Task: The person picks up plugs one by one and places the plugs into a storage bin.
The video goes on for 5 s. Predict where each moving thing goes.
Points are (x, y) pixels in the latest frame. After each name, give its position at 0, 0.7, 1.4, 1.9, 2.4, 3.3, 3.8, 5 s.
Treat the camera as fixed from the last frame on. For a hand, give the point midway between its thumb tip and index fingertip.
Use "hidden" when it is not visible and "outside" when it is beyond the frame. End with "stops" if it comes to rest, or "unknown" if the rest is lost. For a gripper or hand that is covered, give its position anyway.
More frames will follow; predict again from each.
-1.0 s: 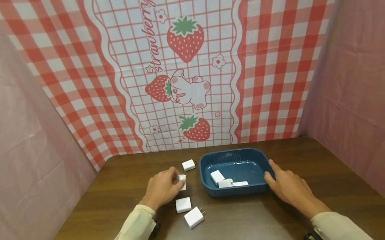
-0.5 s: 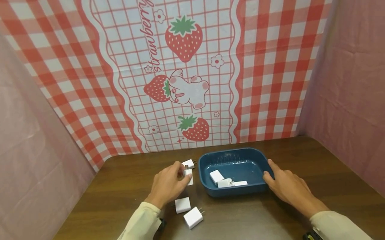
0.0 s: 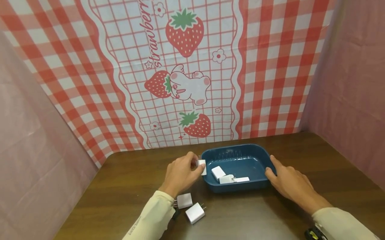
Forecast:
white charger plug: (202, 167) (213, 164) (233, 169) (246, 170) stops
left hand: (204, 164) (216, 164) (234, 162) (224, 160) (202, 174) (193, 194) (193, 198) (185, 200)

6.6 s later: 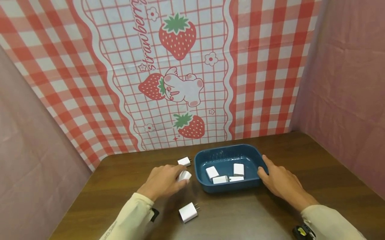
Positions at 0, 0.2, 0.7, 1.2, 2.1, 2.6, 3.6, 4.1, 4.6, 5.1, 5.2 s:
white charger plug: (185, 176) (187, 172) (195, 165) (206, 160) (228, 162) (238, 164) (252, 173) stops
left hand: (190, 176) (193, 171) (201, 164) (211, 159) (232, 160) (242, 163) (240, 165) (228, 163) (216, 158) (204, 154) (202, 154)

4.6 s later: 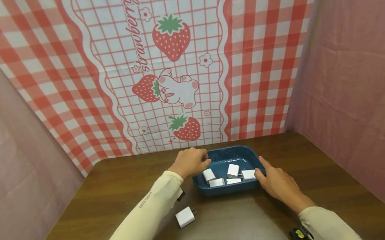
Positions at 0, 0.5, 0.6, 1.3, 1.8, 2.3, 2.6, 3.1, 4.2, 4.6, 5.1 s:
white charger plug: hidden hidden hidden (182, 167) (182, 164) (182, 163) (182, 164) (181, 164) (177, 157) (180, 155) (181, 154)
left hand: (213, 160) (200, 156) (198, 156) (188, 158) (188, 161) (184, 160) (184, 161) (184, 164) (180, 159) (183, 156) (185, 155)

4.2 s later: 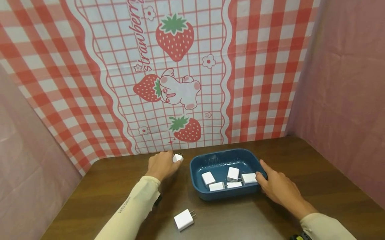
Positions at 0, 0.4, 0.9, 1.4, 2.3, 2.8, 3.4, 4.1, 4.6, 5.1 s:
white charger plug: (177, 158) (180, 156) (182, 156) (190, 155) (201, 156) (210, 158) (216, 161) (217, 169) stops
left hand: (180, 160) (183, 158) (185, 157) (193, 157) (204, 159) (212, 160) (216, 164) (219, 161) (213, 158) (203, 162)

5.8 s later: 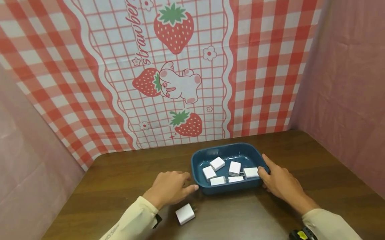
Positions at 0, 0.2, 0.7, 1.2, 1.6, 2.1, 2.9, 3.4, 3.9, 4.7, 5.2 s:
white charger plug: (185, 213) (185, 213) (186, 214) (184, 209) (180, 207) (178, 204) (180, 194) (182, 182) (189, 176) (205, 165) (205, 163)
left hand: (197, 183) (195, 197) (193, 208) (190, 210) (185, 208) (184, 204) (185, 195) (189, 182) (196, 175) (211, 165) (211, 163)

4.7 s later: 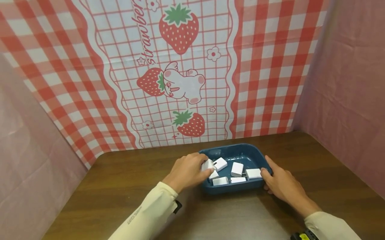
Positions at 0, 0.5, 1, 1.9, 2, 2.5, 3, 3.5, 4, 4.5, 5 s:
left hand: (214, 165) (214, 163) (214, 161) (210, 157) (211, 157) (227, 163) (218, 173) (208, 175) (207, 176) (208, 182) (208, 188)
right hand: (266, 161) (265, 161) (265, 161) (265, 160) (266, 161) (266, 160) (265, 161) (265, 161) (261, 161) (255, 175) (254, 180)

